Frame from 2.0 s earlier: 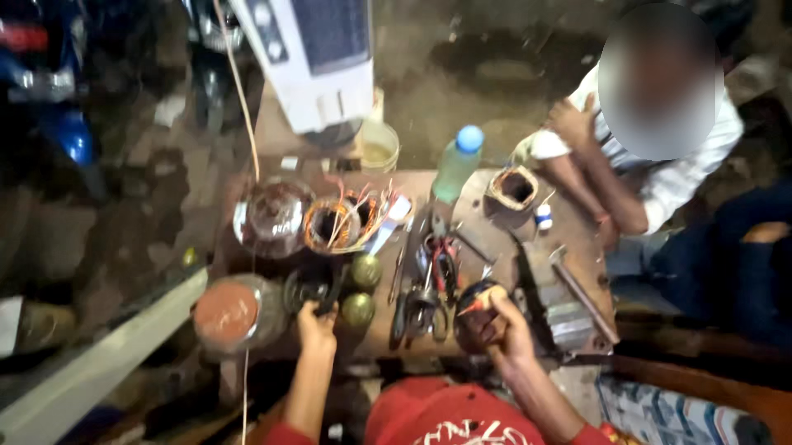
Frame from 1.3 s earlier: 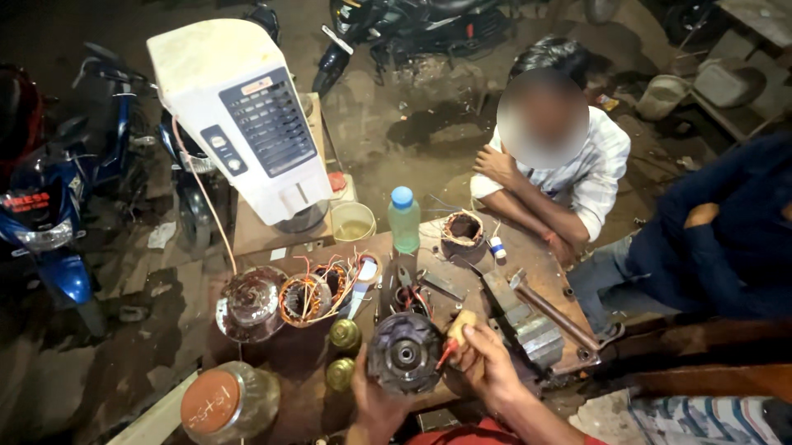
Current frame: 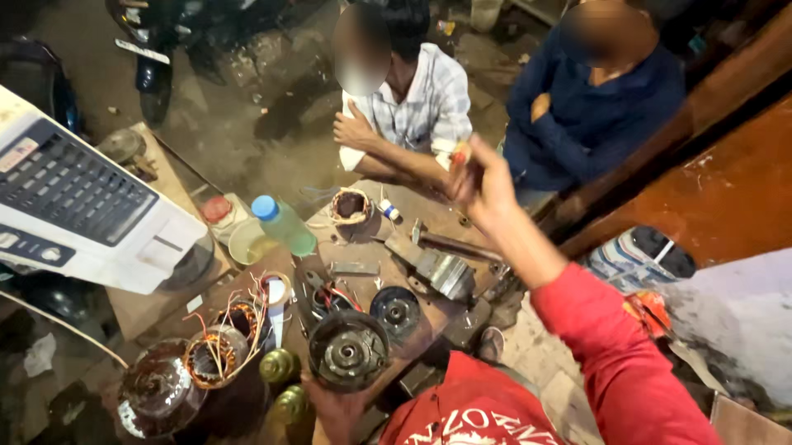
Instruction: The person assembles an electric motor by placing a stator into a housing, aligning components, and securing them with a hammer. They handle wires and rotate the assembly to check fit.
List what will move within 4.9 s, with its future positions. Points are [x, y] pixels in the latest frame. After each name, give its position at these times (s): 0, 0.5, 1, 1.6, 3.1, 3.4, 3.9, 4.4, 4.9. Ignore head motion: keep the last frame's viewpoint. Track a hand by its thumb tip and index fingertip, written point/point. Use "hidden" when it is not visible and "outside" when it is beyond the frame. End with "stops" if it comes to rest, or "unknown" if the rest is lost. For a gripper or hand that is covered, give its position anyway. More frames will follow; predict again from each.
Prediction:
dark round motor end cover with shiny hub: [348, 351] [353, 346] [362, 347] [383, 308] outside [291, 439] [269, 442] outside [270, 423]
small yellow oil bottle with red nozzle: [460, 155] [419, 243] [402, 312] [415, 301] [386, 190] [282, 296] [192, 307] hidden hidden
stator with bright copper windings: [215, 357] [215, 357] [215, 357] [215, 357] [215, 357] [215, 357] [215, 357] [215, 357] [178, 389]
left hand: [300, 370]/[336, 334] [299, 366]/[354, 330] [308, 362]/[358, 316] [320, 329]/[384, 291] outside outside/[260, 442] outside [235, 444]/outside [158, 434]/[181, 405]
right hand: [474, 140]/[460, 157] [424, 243]/[417, 239] [396, 322]/[401, 293] [410, 313]/[422, 284] [388, 170]/[388, 184] [271, 303]/[265, 283] [202, 309]/[193, 303] [195, 327]/[182, 319] [127, 392]/[147, 377]

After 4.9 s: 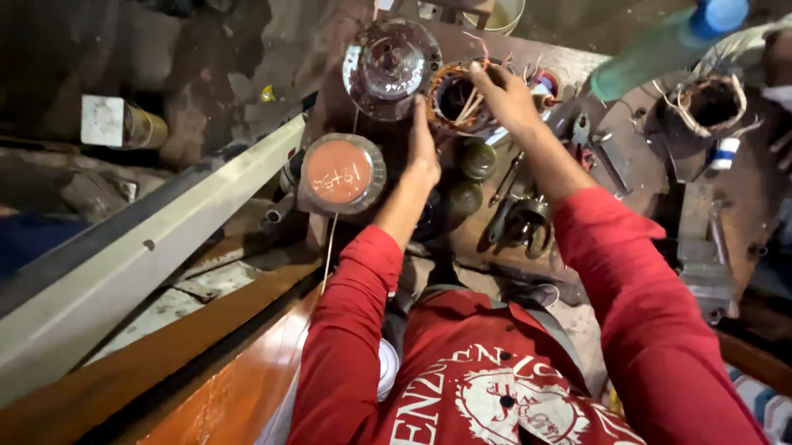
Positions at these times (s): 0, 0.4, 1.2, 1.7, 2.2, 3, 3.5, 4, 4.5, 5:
black round motor end cover: [570, 271] [570, 271] [579, 274] [488, 328] [470, 340] [438, 321] [397, 333] [407, 321] [412, 324] [372, 349]
stator with bright copper windings: [459, 98] [499, 93] [510, 110] stops
dark stator tied with white string, with lead wires: [707, 108] [707, 108] hidden hidden hidden hidden hidden hidden [603, 329] [559, 289]
left hand: [420, 101]/[438, 101] [444, 71]/[460, 83] [471, 274]/[470, 251] [539, 337]/[572, 357] [490, 356]/[528, 365] [446, 315]/[477, 322] [400, 312]/[439, 306] [411, 301]/[443, 302] [410, 316]/[447, 318] [364, 344]/[392, 335]
right hand: [477, 67]/[480, 67] [536, 58]/[513, 80] [567, 299]/[654, 273] [615, 415]/[713, 409] [647, 439]/[707, 412] unknown

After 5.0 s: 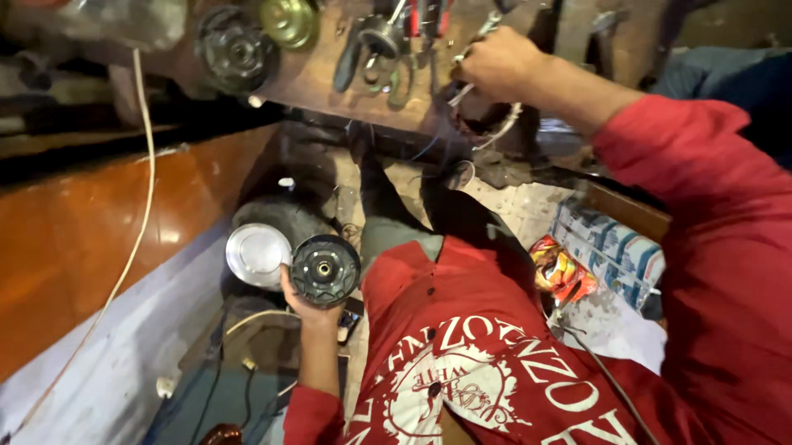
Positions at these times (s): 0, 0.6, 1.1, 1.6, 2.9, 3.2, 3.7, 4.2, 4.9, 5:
black round motor end cover: [324, 269] [358, 227] [356, 224] [362, 228] [313, 253] [312, 246] [310, 230] [332, 243] [342, 238] [347, 243]
dark stator tied with white string, with lead wires: [483, 109] [465, 150] stops
grey metal vise block: [569, 74] [569, 74] [632, 112] [556, 215] hidden hidden hidden hidden hidden hidden
left hand: [283, 268]/[311, 245] [321, 214]/[358, 198] [324, 201]/[367, 192] [336, 202]/[371, 203] [292, 230]/[316, 224] [281, 228]/[310, 219] [280, 207]/[320, 202] [296, 213]/[335, 205] [318, 211]/[352, 206] [330, 210]/[364, 206]
right hand: [479, 84]/[469, 77] [562, 129]/[648, 88] [629, 165]/[693, 131] [539, 257]/[575, 228] unknown

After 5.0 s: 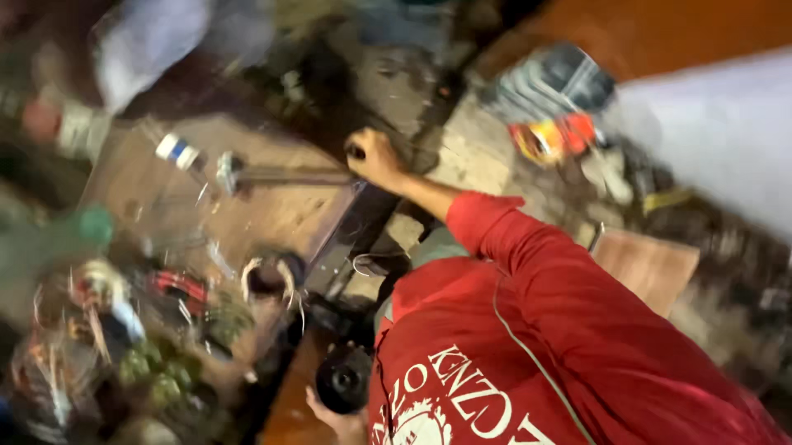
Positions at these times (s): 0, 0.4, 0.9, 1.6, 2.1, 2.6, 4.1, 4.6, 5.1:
black round motor end cover: [344, 379] [327, 353] [318, 377] outside [279, 416] [293, 416] [293, 386] [294, 387] [283, 415]
dark stator tied with white string, with lead wires: [271, 279] [271, 279] [271, 279] [271, 279] [271, 279] [271, 279] [271, 279] [319, 262] [329, 231]
left hand: [307, 378]/[332, 345] [287, 353]/[319, 326] [262, 377]/[314, 345] outside/[275, 418] [237, 437]/[266, 387] [245, 426]/[277, 382] [245, 383]/[281, 349] [241, 389]/[288, 348] [236, 429]/[271, 380]
right hand: [355, 160]/[358, 145] [566, 158]/[600, 143] [465, 242]/[472, 231] [252, 269]/[248, 258] [214, 285]/[206, 272] [230, 236]/[228, 217] [319, 233]/[319, 213] [336, 229]/[330, 210] [339, 206]/[317, 194]

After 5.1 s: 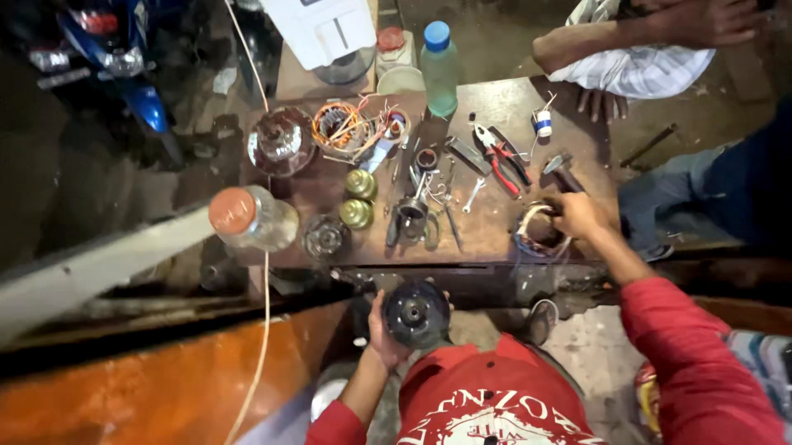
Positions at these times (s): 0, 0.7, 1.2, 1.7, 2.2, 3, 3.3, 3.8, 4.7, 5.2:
black round motor end cover: [416, 314] [418, 289] [411, 269] [410, 257] [398, 271] [407, 277] [428, 282] [461, 269] [479, 271] [485, 271]
dark stator tied with white string, with lead wires: [542, 230] [517, 226] [530, 227] stops
left hand: [379, 290]/[429, 282] [378, 278]/[419, 261] [369, 263]/[400, 246] [358, 250]/[395, 232] [349, 287]/[390, 255] [359, 283]/[397, 255] [385, 278]/[418, 258] [451, 279]/[447, 247] [474, 284]/[459, 246] [498, 299]/[472, 242]
right hand: [553, 222]/[544, 201] [509, 266]/[486, 252] [503, 295]/[499, 282] [490, 304]/[481, 292] [493, 295]/[479, 286] [507, 248]/[494, 240] [507, 245]/[495, 235] [482, 262]/[477, 252] [479, 248]/[486, 244] [487, 256]/[491, 239]

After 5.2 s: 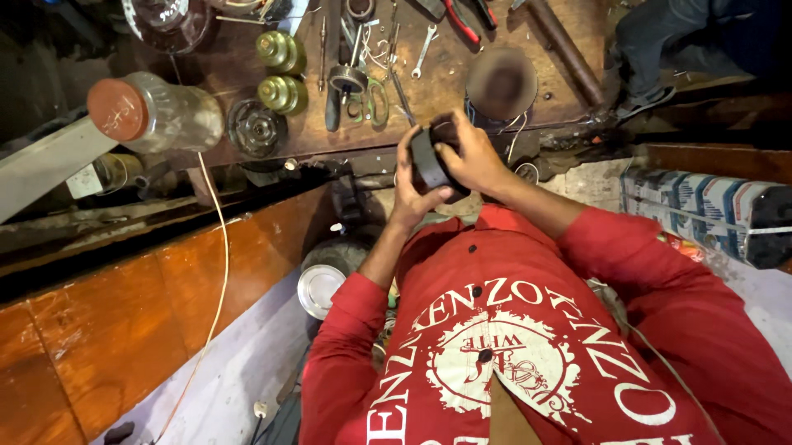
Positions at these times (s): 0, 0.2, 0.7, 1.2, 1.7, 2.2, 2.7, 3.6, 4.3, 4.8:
black round motor end cover: [437, 161] [444, 157] [454, 163] [457, 149] [440, 133] [424, 108] [433, 126] [419, 113] [419, 115] [425, 116]
left hand: [453, 193]/[419, 127] [466, 196]/[426, 126] [478, 196]/[413, 120] [479, 182]/[418, 108] [472, 162]/[424, 104] [429, 132]/[402, 106] [404, 105]/[403, 79] [414, 140]/[407, 116] [410, 135]/[408, 116] [399, 103]/[423, 101]
right hand: [439, 142]/[441, 120] [447, 141]/[450, 114] [436, 127]/[439, 114] [461, 37]/[466, 38] [466, 73]/[475, 43] [492, 86]/[506, 73] [528, 88]/[524, 83] [519, 100]/[519, 95] [519, 122]/[513, 83] [469, 149]/[467, 126]

